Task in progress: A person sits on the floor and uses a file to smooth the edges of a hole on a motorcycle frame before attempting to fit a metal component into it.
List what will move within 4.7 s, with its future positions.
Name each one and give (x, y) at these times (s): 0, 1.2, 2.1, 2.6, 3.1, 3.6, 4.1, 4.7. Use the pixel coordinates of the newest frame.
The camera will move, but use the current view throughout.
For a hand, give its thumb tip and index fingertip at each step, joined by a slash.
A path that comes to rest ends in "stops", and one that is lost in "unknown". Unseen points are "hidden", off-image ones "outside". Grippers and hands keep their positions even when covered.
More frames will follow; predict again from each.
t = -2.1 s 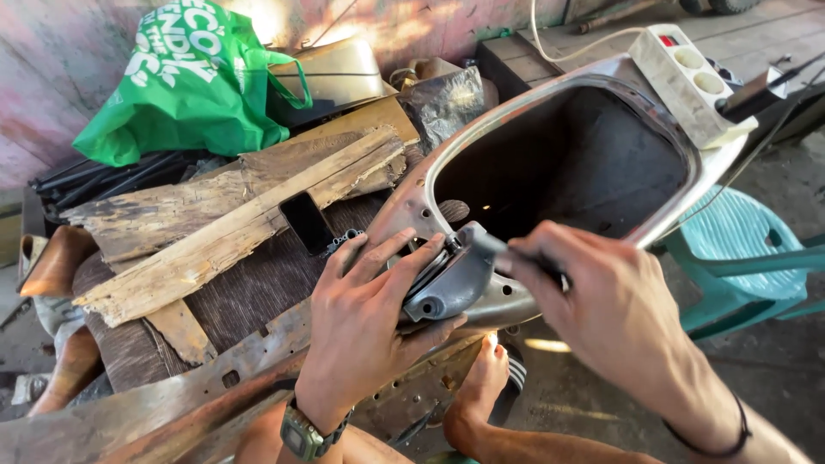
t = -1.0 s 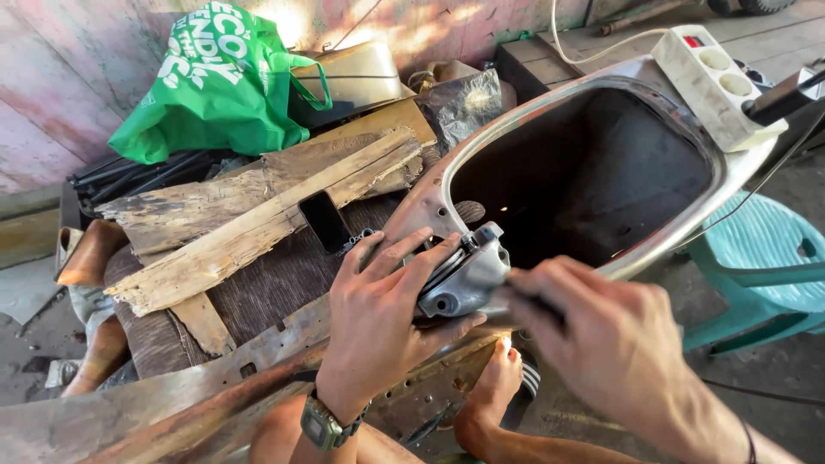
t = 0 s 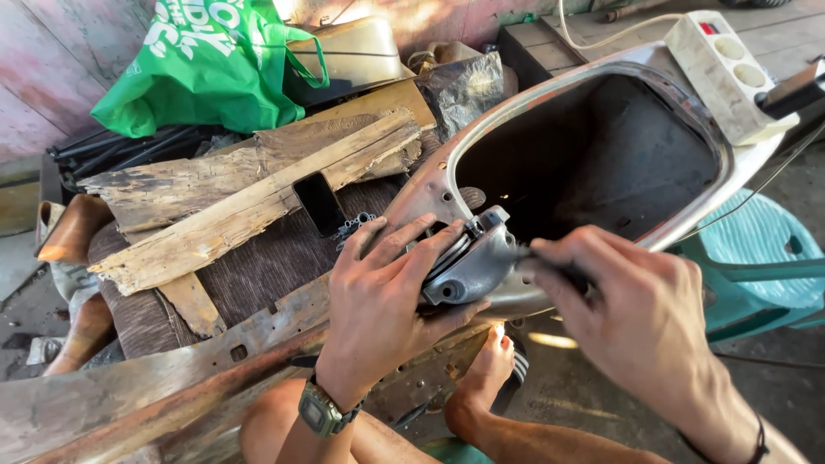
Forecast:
curved gray metal housing: (473, 264) (473, 271) (486, 273) (485, 273) (481, 279) stops
dark-handled wire brush: (567, 275) (582, 251) (576, 269) (590, 268) (598, 259) (552, 284) (535, 246) (593, 271)
left hand: (485, 302)/(456, 224) (482, 310)/(462, 230) (507, 309)/(493, 239) (512, 297)/(499, 240) (503, 303)/(497, 245) (506, 295)/(494, 245) (504, 295)/(495, 243) (505, 321)/(485, 237)
right hand: (536, 273)/(547, 260) (553, 260)/(561, 248) (558, 275)/(547, 251) (582, 272)/(571, 253) (586, 263)/(580, 255) (568, 322)/(558, 262) (556, 267)/(553, 243) (595, 279)/(585, 252)

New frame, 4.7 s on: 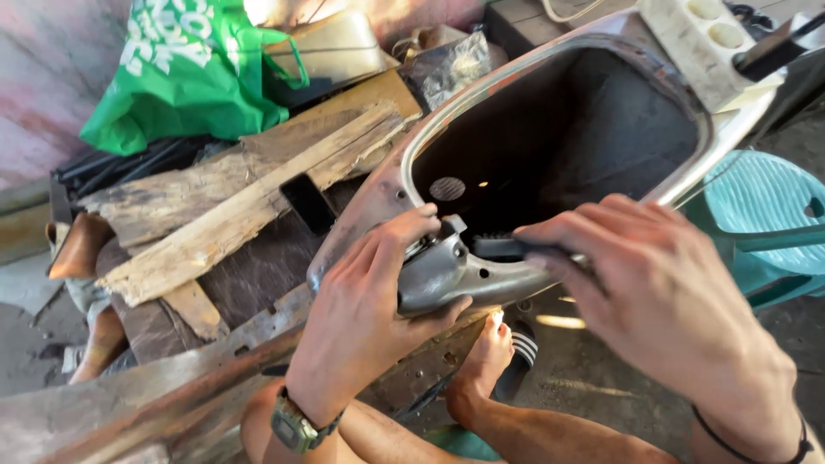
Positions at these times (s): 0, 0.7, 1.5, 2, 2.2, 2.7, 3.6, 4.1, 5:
curved gray metal housing: (432, 272) (428, 264) (430, 257) (426, 250) (416, 246) (412, 248) (409, 243) (403, 242) (412, 235)
dark-handled wire brush: (541, 251) (501, 264) (520, 251) (546, 241) (542, 250) (509, 190) (504, 223) (496, 221) (507, 237)
left hand: (461, 309)/(429, 227) (443, 302)/(436, 227) (457, 316)/(432, 221) (445, 293)/(439, 203) (442, 285)/(421, 200) (421, 309)/(418, 189) (413, 294)/(409, 192) (427, 309)/(399, 190) (429, 299)/(405, 186)
right hand: (543, 260)/(533, 233) (493, 276)/(479, 264) (511, 261)/(502, 249) (525, 256)/(532, 236) (505, 270)/(509, 248) (470, 167)/(500, 205) (439, 222)/(467, 257) (424, 220)/(457, 243) (438, 228)/(465, 258)

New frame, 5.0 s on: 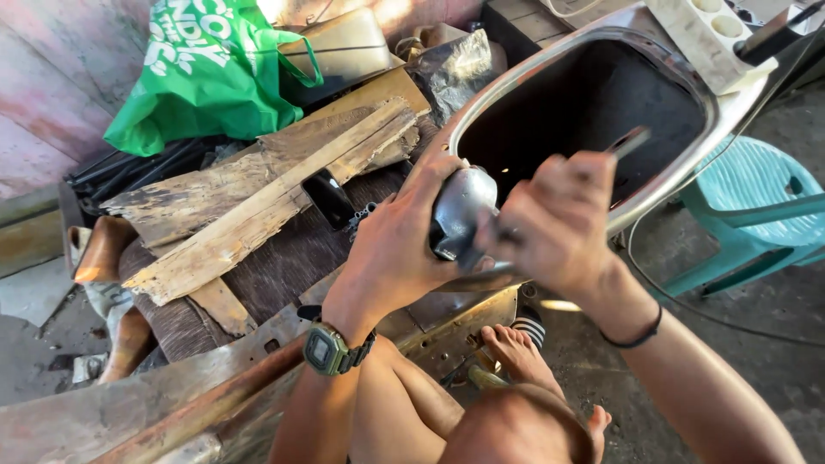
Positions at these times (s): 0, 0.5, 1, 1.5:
dark-handled wire brush: (552, 206) (545, 178) (566, 174) (545, 191)
right hand: (487, 202)/(512, 228) (495, 178)/(514, 206) (505, 174)/(519, 205) (487, 200)/(515, 228)

